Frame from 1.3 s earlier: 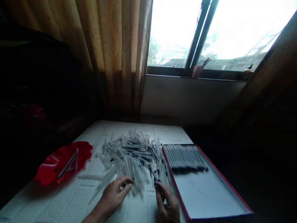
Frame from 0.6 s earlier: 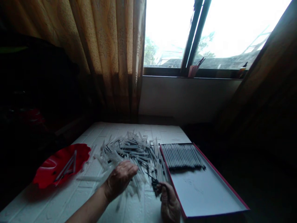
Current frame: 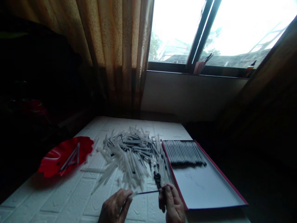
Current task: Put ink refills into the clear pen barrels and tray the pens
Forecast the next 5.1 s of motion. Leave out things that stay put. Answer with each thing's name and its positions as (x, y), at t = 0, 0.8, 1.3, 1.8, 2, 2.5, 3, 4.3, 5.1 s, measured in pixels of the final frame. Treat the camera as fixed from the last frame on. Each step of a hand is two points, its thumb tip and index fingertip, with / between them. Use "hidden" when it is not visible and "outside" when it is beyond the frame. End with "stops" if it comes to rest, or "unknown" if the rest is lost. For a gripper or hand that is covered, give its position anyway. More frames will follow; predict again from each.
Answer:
clear pen barrel: (130, 196) (137, 204) (132, 200) (110, 188) (110, 189) (112, 191) (114, 191) (115, 193) (120, 202)
left hand: (130, 202)/(133, 195) (133, 209)/(137, 203) (126, 205)/(130, 200) (106, 195)/(108, 188) (106, 196)/(109, 189) (109, 197)/(112, 190) (109, 198)/(113, 191) (109, 200)/(114, 192) (116, 205)/(120, 200)
right hand: (168, 186)/(161, 188) (140, 211)/(137, 195) (132, 213)/(136, 185) (125, 184)/(122, 182) (125, 185)/(123, 186) (160, 180)/(158, 178) (159, 178)/(157, 181) (155, 177)/(151, 177) (131, 198)/(131, 197)

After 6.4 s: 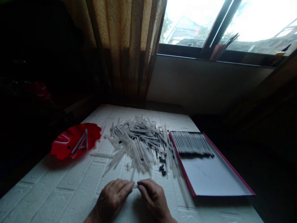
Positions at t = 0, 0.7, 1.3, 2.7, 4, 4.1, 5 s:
clear pen barrel: (134, 187) (134, 186) (136, 187) (136, 189) (138, 186) (139, 191) (148, 184)
small black pen plug: (138, 186) (139, 186) (139, 186) (140, 188) (148, 185) (152, 192) hidden
left hand: (128, 189)/(135, 184) (128, 189)/(134, 184) (127, 190)/(135, 185) (128, 191)/(135, 186) (131, 189)/(133, 184) (133, 191)/(136, 188) (128, 176)/(131, 173)
right hand: (141, 186)/(136, 186) (142, 189)/(139, 187) (141, 185)/(139, 188) (142, 185)/(143, 198) (149, 183)/(146, 181) (145, 191)/(143, 178) (155, 192)/(150, 185)

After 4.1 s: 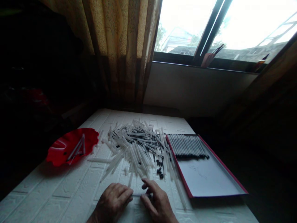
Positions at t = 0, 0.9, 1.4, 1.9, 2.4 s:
clear pen barrel: (137, 195) (146, 188) (143, 193) (142, 201) (143, 198)
small clear pen cap: hidden (127, 180) (131, 188) (131, 199) hidden
left hand: (131, 195)/(133, 193) (126, 181)/(129, 178) (131, 191)/(131, 186) (133, 204)/(134, 199) (140, 195)/(135, 204)
right hand: (143, 195)/(140, 182) (153, 196)/(147, 190) (151, 200)/(145, 196) (152, 205)/(148, 207) (151, 201)/(151, 208)

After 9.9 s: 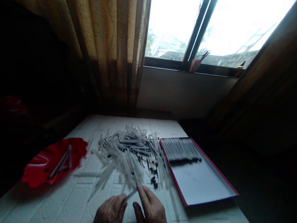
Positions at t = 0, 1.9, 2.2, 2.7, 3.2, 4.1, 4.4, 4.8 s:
clear pen barrel: (129, 196) (118, 182) (119, 184) (124, 190) (130, 197) (132, 198) (133, 198) (135, 202)
small black pen plug: hidden hidden hidden (147, 179) (145, 185) (141, 191) (143, 192) (145, 198)
left hand: (125, 206)/(128, 199) (116, 193)/(117, 188) (116, 195)/(117, 190) unknown

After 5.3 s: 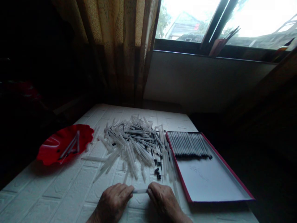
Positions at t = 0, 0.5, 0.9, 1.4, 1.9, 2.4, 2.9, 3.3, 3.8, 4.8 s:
clear pen barrel: (137, 191) (137, 190) (138, 191) (138, 190) (137, 190) (138, 192) (138, 190) (138, 187) (138, 193) (144, 182)
small black pen plug: (148, 191) (149, 188) (149, 191) (149, 189) (148, 188) (148, 191) (148, 189) (152, 185) hidden hidden
left hand: (131, 195)/(135, 191) (131, 193)/(135, 190) (131, 195)/(135, 191) (131, 195)/(135, 191) (131, 195)/(135, 189) (132, 197)/(136, 193) (132, 194)/(135, 190) (129, 192)/(131, 186) (131, 191)/(133, 191) (125, 167)/(127, 163)
right hand: (148, 189)/(150, 199) (151, 192)/(149, 192) (149, 188)/(152, 200) (150, 189)/(150, 196) (151, 192)/(148, 192) (150, 187)/(154, 201) (150, 190)/(149, 196) (154, 186)/(151, 190) (146, 193)/(142, 193) (151, 192)/(145, 184)

